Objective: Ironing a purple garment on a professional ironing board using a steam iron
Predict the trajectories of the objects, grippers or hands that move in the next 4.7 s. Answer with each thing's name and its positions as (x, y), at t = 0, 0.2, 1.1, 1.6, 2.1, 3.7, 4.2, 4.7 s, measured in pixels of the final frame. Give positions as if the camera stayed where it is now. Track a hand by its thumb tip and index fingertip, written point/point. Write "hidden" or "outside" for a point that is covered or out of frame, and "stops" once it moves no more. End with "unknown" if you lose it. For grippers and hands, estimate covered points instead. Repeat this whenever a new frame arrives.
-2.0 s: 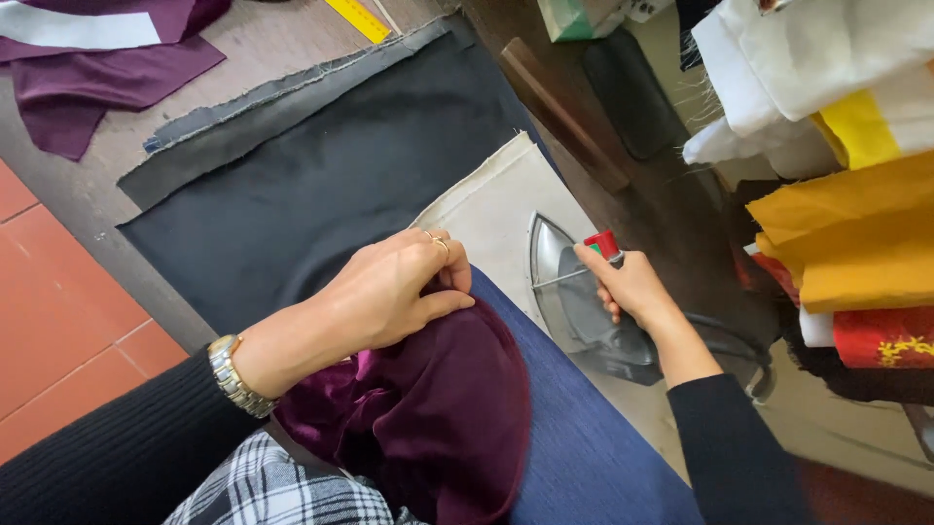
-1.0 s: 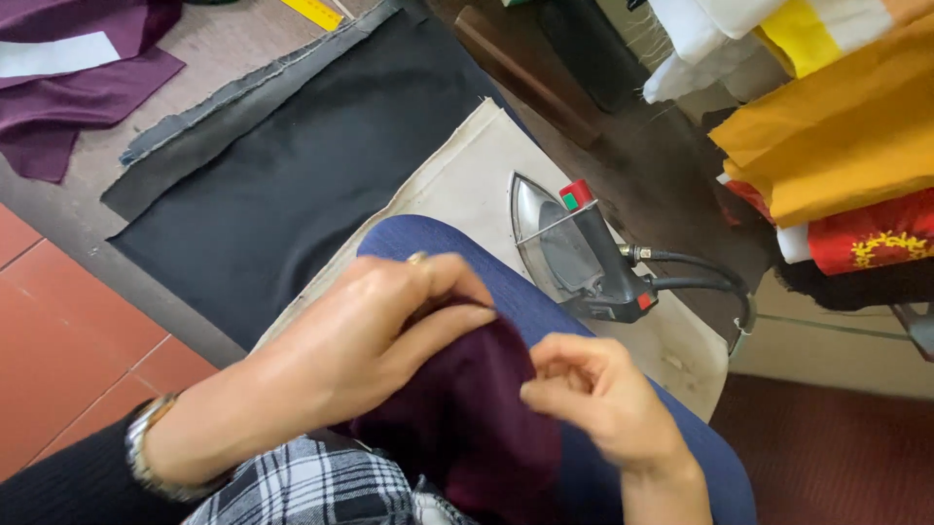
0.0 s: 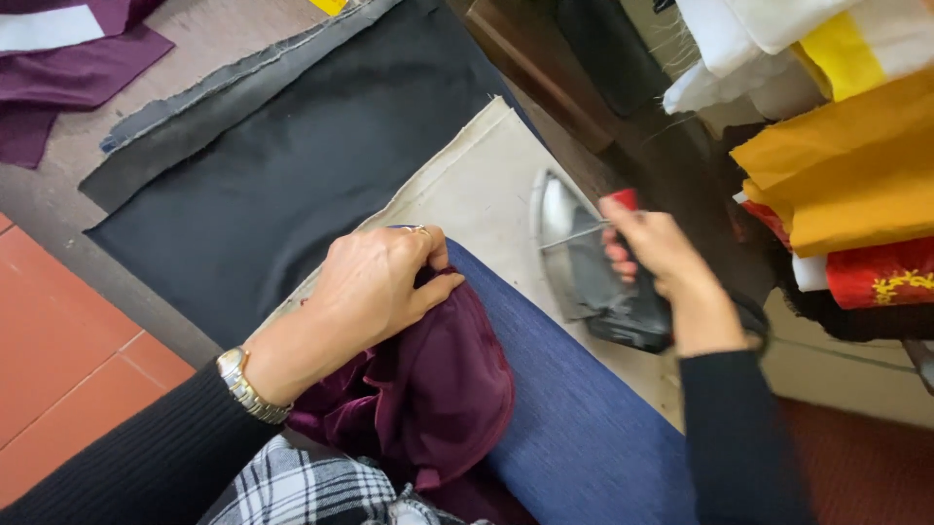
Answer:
steam iron with red knob: (601, 270) (689, 279) (562, 348) (544, 297) (617, 277) (691, 375) stops
purple velvet garment: (426, 386) (418, 386) (414, 383) (434, 391) (429, 390) (471, 321) (542, 403) (483, 429)
left hand: (450, 283)/(432, 274) (454, 282)/(427, 270) (433, 258)/(413, 252) (421, 338)/(400, 337) (424, 329)/(407, 286) unknown
right hand: (606, 203)/(611, 243) (696, 228)/(721, 292) (555, 358)/(599, 363) (530, 281)/(572, 305) (603, 218)/(626, 260) outside outside outside

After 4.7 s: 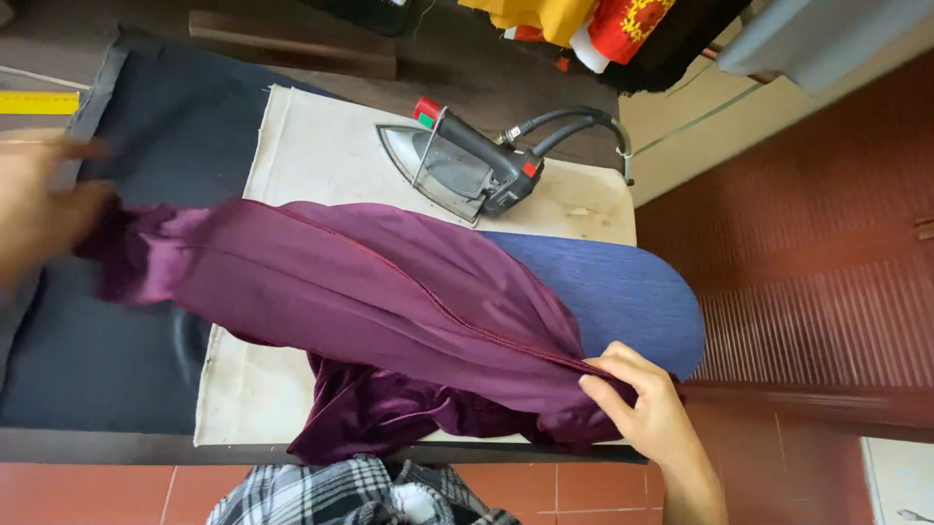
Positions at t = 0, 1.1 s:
purple velvet garment: (394, 321) (341, 369)
left hand: (143, 193)/(149, 152) (230, 267)/(225, 269)
right hand: (584, 378)/(579, 376) (473, 408)/(476, 376)

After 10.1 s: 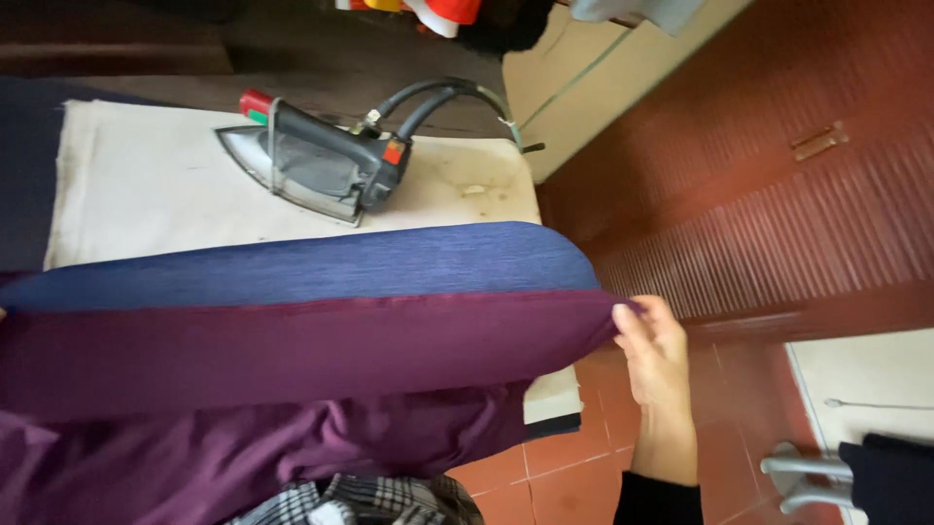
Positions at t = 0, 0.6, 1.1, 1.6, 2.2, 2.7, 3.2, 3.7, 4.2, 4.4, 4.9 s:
steam iron with red knob: (318, 163) (318, 163) (318, 163) (318, 163) (318, 163) (344, 123) (577, 269) (545, 291) (437, 294) (370, 308) (118, 337)
purple velvet garment: (277, 394) (273, 376) (353, 354) (362, 339) (327, 351) (327, 344) (338, 357) (291, 373) (198, 403) (125, 432) outside
right hand: (615, 308)/(621, 298) (582, 256)/(583, 246) (586, 256)/(574, 256) (558, 297)/(556, 257) (338, 136)/(336, 124) (305, 65)/(364, 103) (600, 261)/(608, 252) (557, 286)/(578, 280) (428, 294)/(459, 276) (352, 307)/(398, 286) (33, 340)/(183, 306)

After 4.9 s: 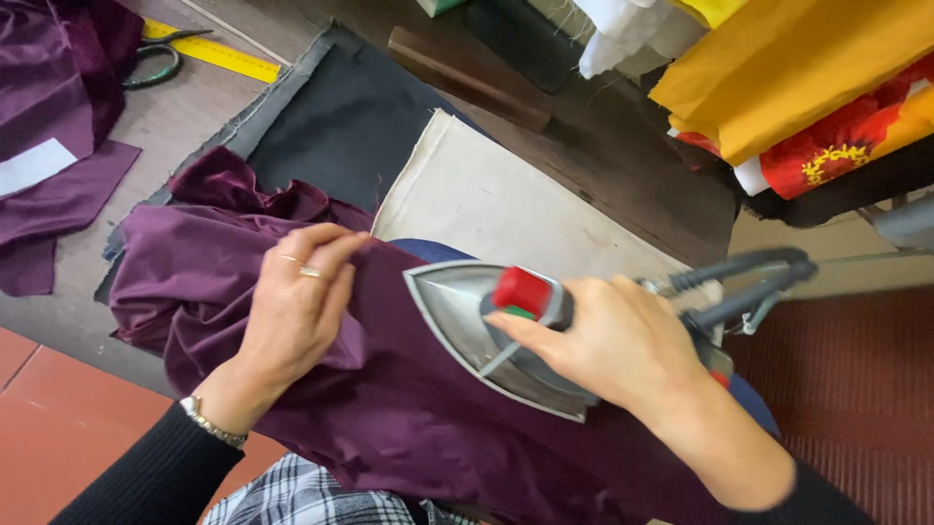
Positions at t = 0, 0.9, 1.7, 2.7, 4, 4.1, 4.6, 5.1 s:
steam iron with red knob: (514, 338) (714, 452) (689, 275) (599, 247) stops
purple velvet garment: (372, 379) (453, 388) (477, 379) (501, 451) (479, 442) (480, 445) (503, 458) (529, 432)
left hand: (347, 266)/(361, 235) (371, 283)/(390, 279) (381, 266)/(385, 258) (535, 360)/(529, 341) (475, 413)/(475, 407) (499, 426)/(487, 421) (388, 441)/(390, 430) (434, 282)/(412, 283)
right hand: (491, 320)/(576, 346) (737, 458)/(761, 458) (678, 239)/(724, 261) (576, 364)/(557, 314) outside outside outside outside

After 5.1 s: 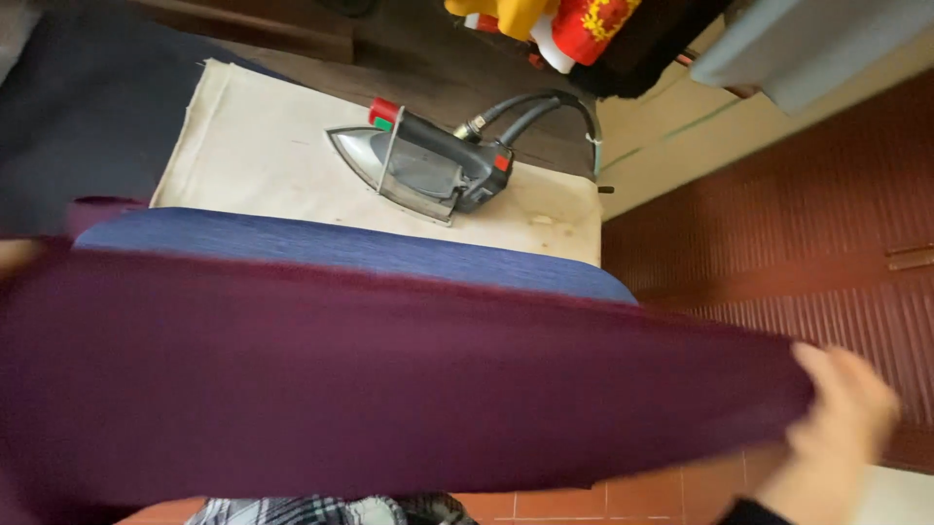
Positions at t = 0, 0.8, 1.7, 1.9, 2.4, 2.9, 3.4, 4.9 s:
steam iron with red knob: (420, 163) (420, 163) (524, 142) (604, 249) (550, 328) (357, 304) (169, 279) (378, 157)
purple velvet garment: (336, 379) (349, 363) (333, 357) (329, 352) (292, 358) (179, 380) (133, 390) (147, 346)
left hand: (159, 246)/(138, 254) (196, 244)/(160, 255) (199, 247)/(156, 259) (191, 250)/(147, 252) (201, 238)/(160, 241) (122, 256)/(96, 253) (47, 251)/(25, 242) (41, 261)/(53, 244)
right hand: (801, 354)/(819, 350) (586, 179)/(578, 169) (508, 105)/(563, 138) (606, 237)/(623, 246) (544, 327)/(592, 330) (323, 295)/(400, 294) (117, 260)/(213, 236) (337, 121)/(385, 142)

